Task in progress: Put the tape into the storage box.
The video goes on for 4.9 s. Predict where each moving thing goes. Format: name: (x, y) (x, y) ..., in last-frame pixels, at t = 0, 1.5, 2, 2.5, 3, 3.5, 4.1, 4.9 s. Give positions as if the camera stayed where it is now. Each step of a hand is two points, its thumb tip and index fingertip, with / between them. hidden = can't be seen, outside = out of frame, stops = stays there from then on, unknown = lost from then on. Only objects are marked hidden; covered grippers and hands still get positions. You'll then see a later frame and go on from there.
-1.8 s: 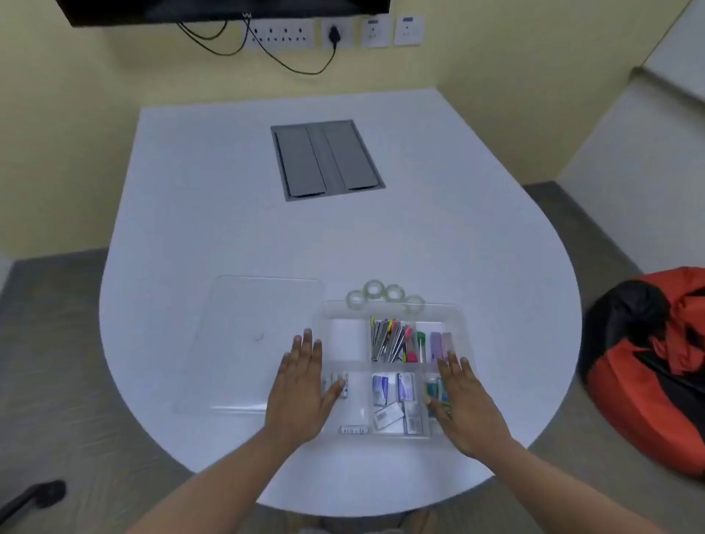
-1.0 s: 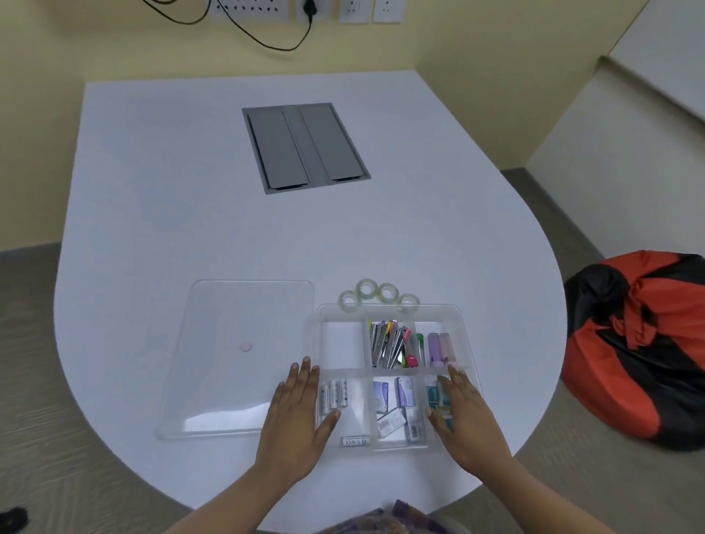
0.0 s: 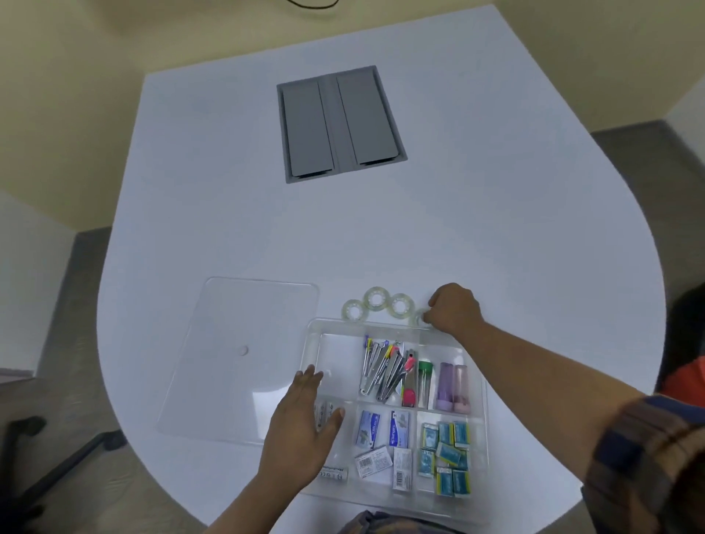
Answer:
clear tape roll: (422, 318) (343, 380) stops
clear tape roll: (354, 312) (354, 312) (350, 308) (352, 311) (331, 315) (336, 356) stops
left hand: (339, 405)/(319, 365) (286, 424)/(265, 378) (286, 423)/(265, 377) (286, 422)/(266, 377) (286, 422)/(267, 376) (286, 423)/(265, 377) (282, 427)/(264, 377) (376, 302)/(372, 278)
right hand: (430, 320)/(434, 312) (349, 362)/(345, 356) (355, 299)/(345, 291) (358, 304)/(349, 297) (327, 310)/(333, 304) (339, 349)/(341, 342) (366, 364)/(360, 354) (403, 366)/(420, 323)

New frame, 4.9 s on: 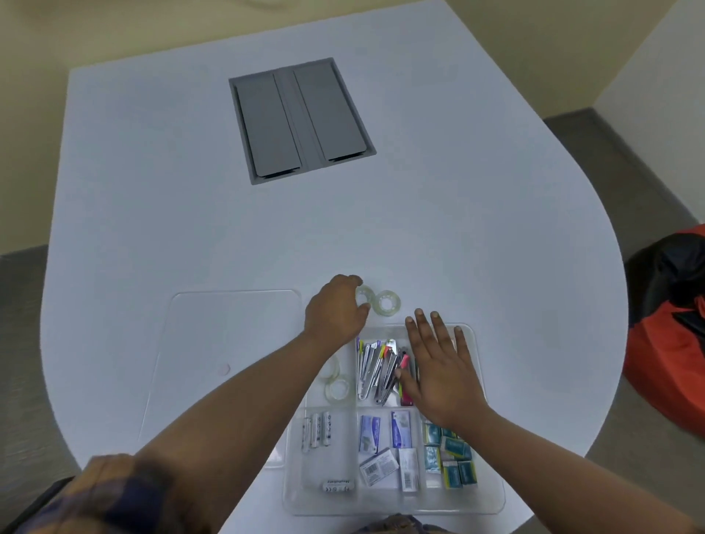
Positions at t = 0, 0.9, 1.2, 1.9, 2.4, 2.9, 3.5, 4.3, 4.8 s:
clear tape roll: (363, 296) (341, 315) (329, 365) (341, 352) (341, 357) (341, 357) (341, 357) (341, 357) (334, 354)
clear tape roll: (387, 303) (387, 303) (387, 303) (387, 303) (387, 303) (377, 305) (319, 381) (324, 370) (319, 371)
left hand: (366, 302)/(358, 278) (352, 332)/(345, 318) (330, 381)/(332, 370) (348, 344)/(346, 329) (383, 292)/(374, 280) (373, 296)/(370, 292) (320, 375)/(311, 374) (318, 372)/(319, 375) (255, 418)/(230, 381)
right hand: (400, 365)/(412, 319) (404, 364)/(414, 319) (404, 365)/(414, 320) (404, 363)/(412, 320) (404, 365)/(413, 319) (404, 366)/(414, 320) (398, 364)/(411, 317) (365, 407)/(362, 389) (341, 371)/(337, 358)

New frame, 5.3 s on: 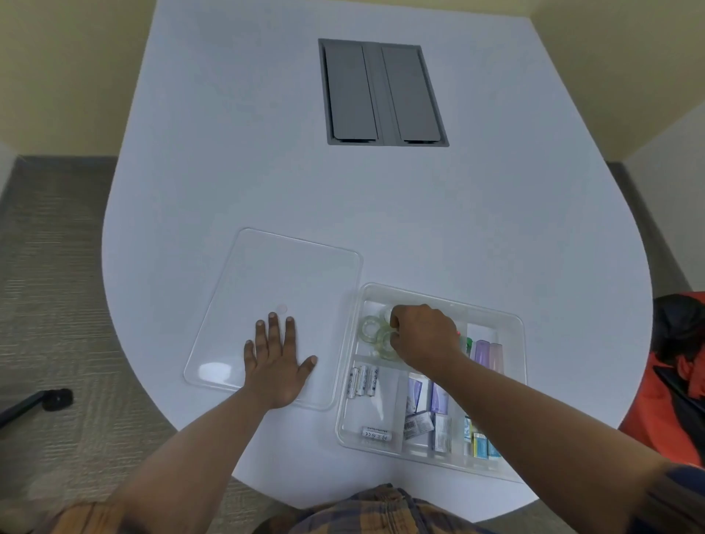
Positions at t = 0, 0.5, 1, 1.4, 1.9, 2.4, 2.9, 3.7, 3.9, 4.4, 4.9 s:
clear tape roll: (371, 329) (371, 329) (371, 329) (371, 331) (378, 345) stops
right hand: (399, 334)/(397, 329) (391, 334)/(392, 328) (402, 338)/(396, 333) (362, 340)/(380, 320) (390, 325)/(399, 310) (385, 326)/(396, 323) (385, 332)/(399, 318) (388, 335)/(388, 332) (383, 335)/(386, 335) (392, 320)/(390, 303) (392, 329)/(381, 308)

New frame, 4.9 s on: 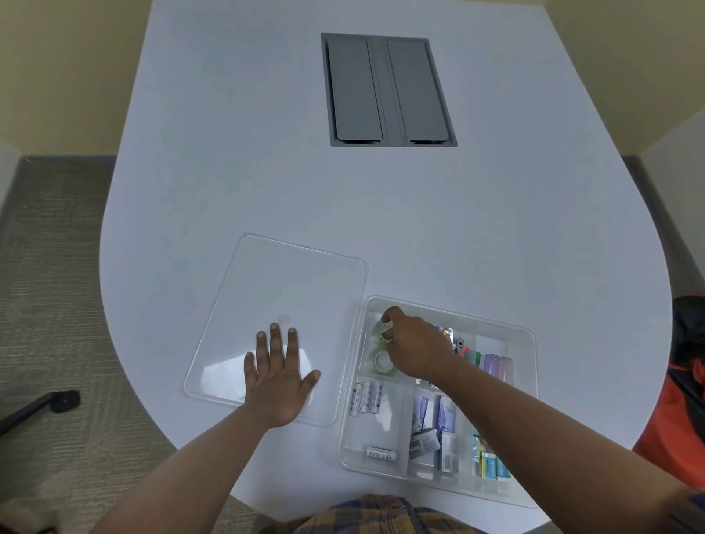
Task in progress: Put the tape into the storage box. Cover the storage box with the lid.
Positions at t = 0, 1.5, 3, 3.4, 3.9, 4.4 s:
clear plastic lid: (281, 324) (272, 300) (450, 401) stops
left hand: (315, 367)/(282, 329) (215, 337)/(218, 321) (359, 394)/(353, 379) (361, 379)/(354, 404) (361, 386)/(344, 359) (381, 420)/(371, 305)
right hand: (397, 344)/(386, 320) (387, 418)/(408, 365) (539, 436)/(542, 409) (539, 424)/(526, 426) (534, 414)/(532, 429) (504, 431)/(528, 332)

